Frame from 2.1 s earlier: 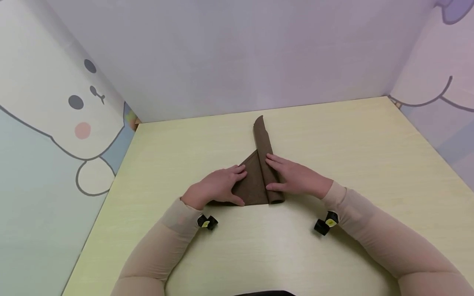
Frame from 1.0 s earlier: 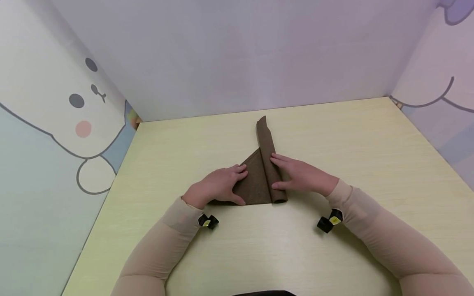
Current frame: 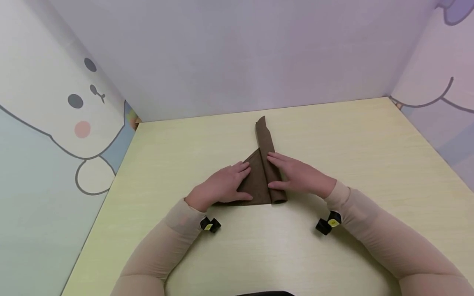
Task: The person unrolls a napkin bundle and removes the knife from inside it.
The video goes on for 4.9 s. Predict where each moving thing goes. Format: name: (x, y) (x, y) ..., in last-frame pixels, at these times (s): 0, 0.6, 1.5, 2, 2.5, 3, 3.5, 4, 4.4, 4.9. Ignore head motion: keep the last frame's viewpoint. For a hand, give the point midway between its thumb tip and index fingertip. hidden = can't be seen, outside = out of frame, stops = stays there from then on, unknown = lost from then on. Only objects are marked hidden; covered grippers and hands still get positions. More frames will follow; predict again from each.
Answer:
left hand: (251, 184) (254, 186) (248, 187) (246, 187) (244, 188) (242, 188) (241, 189) (240, 189) (242, 187) (254, 180)

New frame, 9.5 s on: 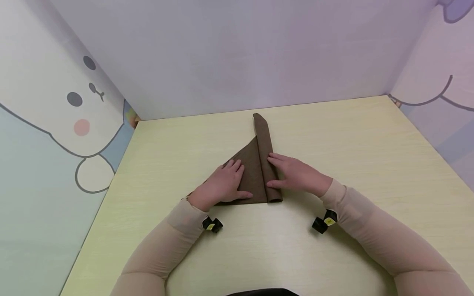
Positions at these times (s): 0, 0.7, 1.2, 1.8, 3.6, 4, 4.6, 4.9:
right hand: (269, 171) (260, 175) unknown

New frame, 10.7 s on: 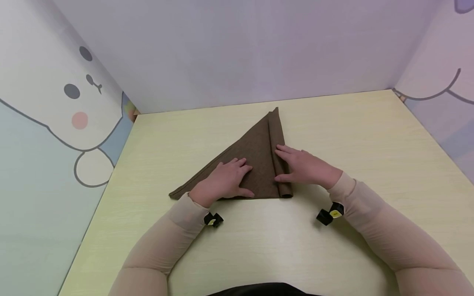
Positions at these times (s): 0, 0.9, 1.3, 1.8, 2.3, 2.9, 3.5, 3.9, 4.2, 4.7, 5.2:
right hand: (277, 165) (280, 164) (281, 164) (278, 162) (267, 165) unknown

